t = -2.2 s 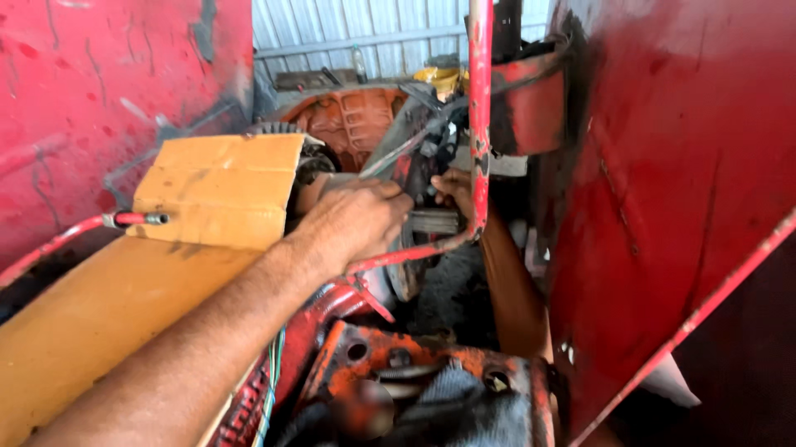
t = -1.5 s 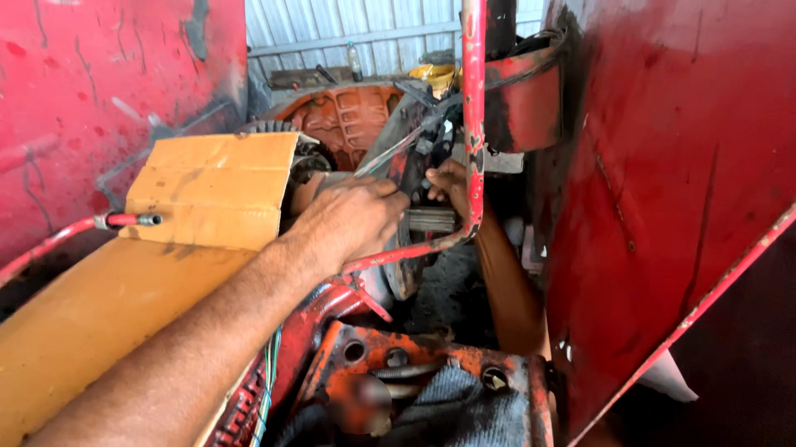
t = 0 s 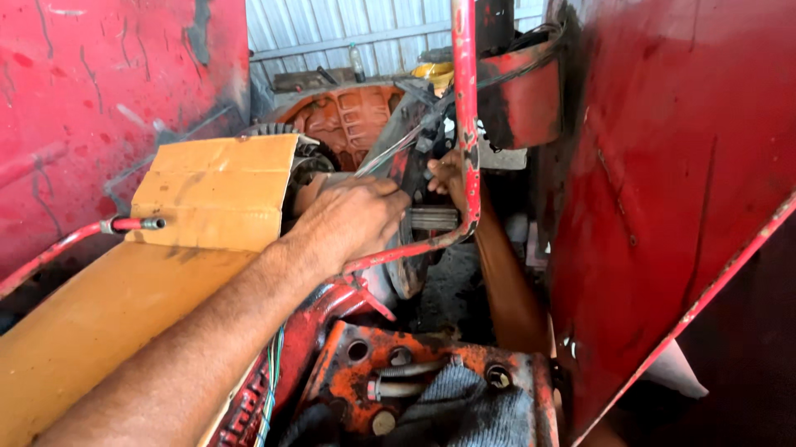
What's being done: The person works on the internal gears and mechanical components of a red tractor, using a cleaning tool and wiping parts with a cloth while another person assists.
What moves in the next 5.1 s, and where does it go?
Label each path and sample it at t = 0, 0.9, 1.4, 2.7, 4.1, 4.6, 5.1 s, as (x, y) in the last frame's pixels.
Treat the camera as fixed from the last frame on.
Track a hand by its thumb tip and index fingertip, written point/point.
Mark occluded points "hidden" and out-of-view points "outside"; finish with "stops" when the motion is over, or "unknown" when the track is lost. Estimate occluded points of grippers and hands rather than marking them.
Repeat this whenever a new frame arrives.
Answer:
steel hex bolt: (429, 175) (425, 179) (416, 201) (436, 192) (441, 181) stops
left hand: (397, 216)/(394, 211) (397, 214)/(404, 187) (396, 215)/(401, 193) (398, 218)/(397, 201) (395, 217)/(394, 206) (391, 215)/(394, 206) (374, 187)/(396, 138)
right hand: (430, 162)/(435, 178) (420, 175)/(430, 186) (421, 187)/(425, 197) (446, 186)/(443, 180) (447, 186)/(445, 171) (443, 189)/(438, 174) (441, 191)/(439, 173)

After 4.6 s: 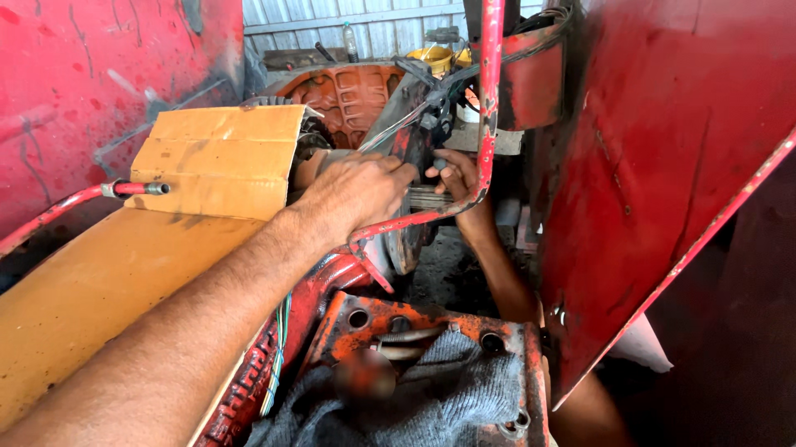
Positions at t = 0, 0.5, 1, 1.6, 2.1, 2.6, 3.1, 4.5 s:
steel hex bolt: (438, 164) (440, 164) (439, 159) (423, 166) (426, 158) (419, 179) (417, 176) (419, 161)
left hand: (396, 190)/(399, 181) (382, 160)/(406, 112) (357, 160)/(357, 147) (397, 184)/(419, 120) (396, 178)/(406, 130) (394, 182)/(399, 133) (393, 184)/(396, 139) (394, 185)/(396, 143)
right hand: (444, 169)/(438, 154) (441, 170)/(440, 153) (442, 166)/(444, 151) (424, 171)/(424, 158) (428, 170)/(428, 154) (422, 184)/(422, 167) (422, 178)/(424, 160) (420, 168)/(421, 150)

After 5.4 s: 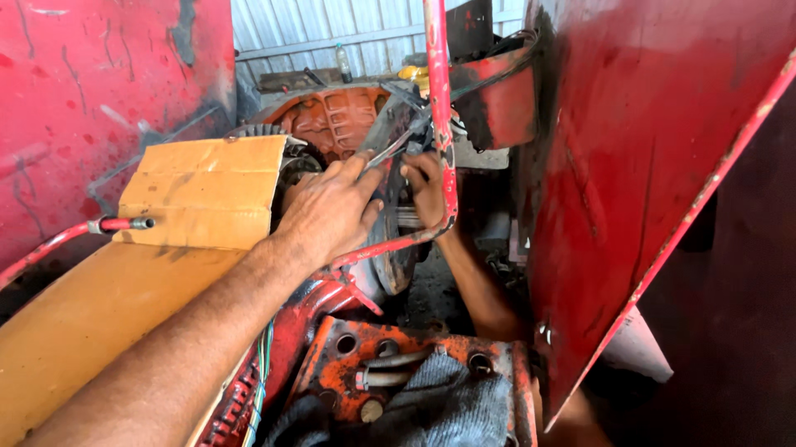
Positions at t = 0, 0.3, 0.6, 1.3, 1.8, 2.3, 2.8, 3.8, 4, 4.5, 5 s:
steel hex bolt: (405, 178) (407, 186) (401, 212) (410, 277) (409, 259) (412, 253) (416, 248) (416, 248) (419, 249) (416, 253) (410, 262)
right hand: (404, 177)/(404, 169) (403, 183)/(403, 176) (402, 213)/(403, 203) (410, 268)/(412, 260) (410, 251)/(412, 243) (419, 242)/(416, 239) (418, 234)/(420, 233) (416, 241)/(417, 245) (417, 248)/(415, 249) (418, 249)/(418, 245) (415, 246)/(418, 241)

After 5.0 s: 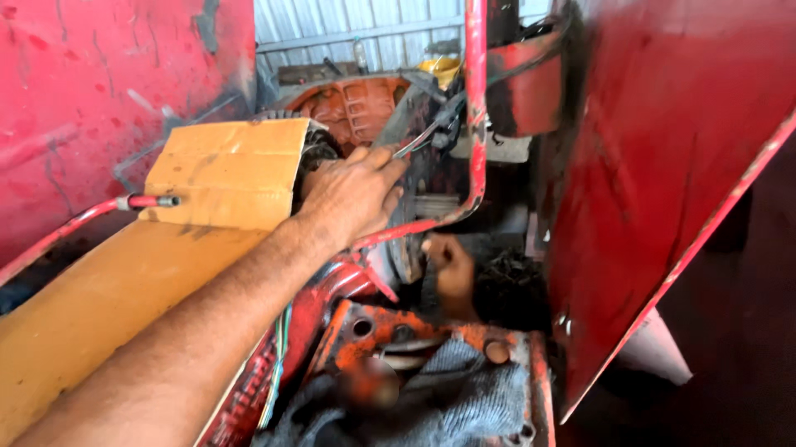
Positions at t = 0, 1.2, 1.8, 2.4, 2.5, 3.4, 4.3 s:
steel hex bolt: (424, 253) (427, 251) (428, 247) (422, 252) (422, 246) (419, 249) (429, 235)
right hand: (429, 238)/(432, 233) (425, 248)/(425, 243) (424, 244)/(424, 241) (423, 235)/(424, 231) (425, 236)/(425, 232) (422, 235)/(423, 232) (438, 224)/(436, 215)

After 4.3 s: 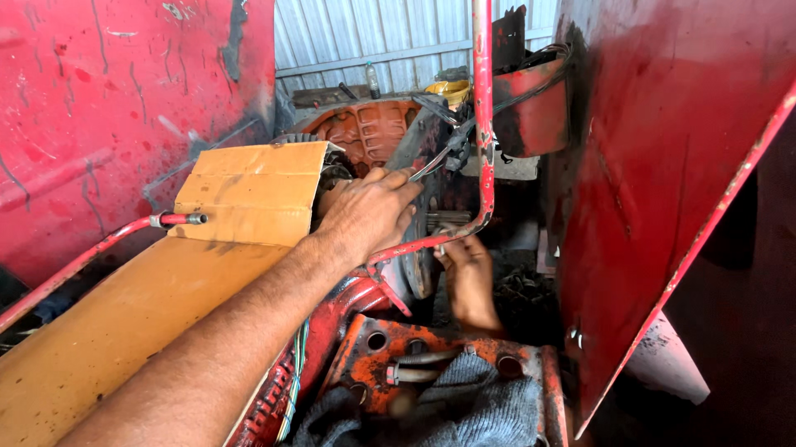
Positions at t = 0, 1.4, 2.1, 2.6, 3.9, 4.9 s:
steel hex bolt: (440, 250) (500, 293) (502, 293) (504, 291) (439, 264) (434, 265)
right hand: (449, 239)/(446, 231) (510, 280)/(481, 275) (512, 279)/(481, 273) (511, 280)/(480, 274) (443, 257)/(444, 257) (435, 267)/(442, 276)

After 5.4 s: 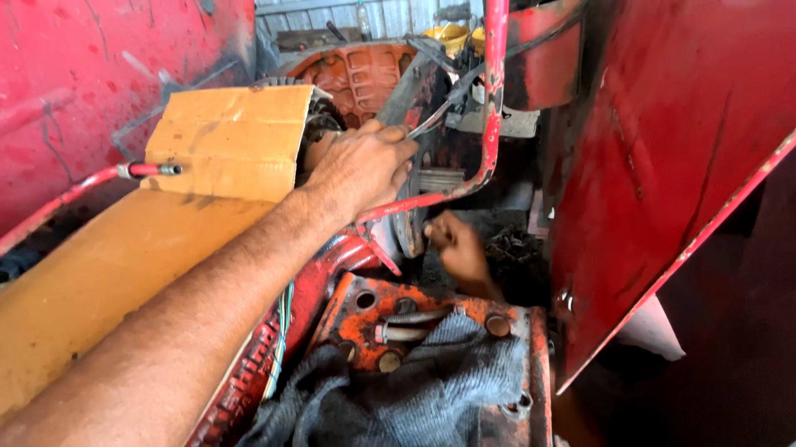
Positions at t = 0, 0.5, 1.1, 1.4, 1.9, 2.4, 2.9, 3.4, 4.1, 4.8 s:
steel hex bolt: (427, 226) (435, 212) (438, 208) (439, 204) hidden hidden hidden hidden (440, 156) (435, 150)
right hand: (425, 229)/(432, 235) (436, 211)/(432, 212) (432, 211)/(430, 212) (434, 207)/(431, 212) (441, 202)/(439, 210) (437, 187)/(441, 171) (434, 187)/(441, 165) (442, 152)/(444, 158) (437, 143)/(442, 150) (440, 149)/(449, 161)

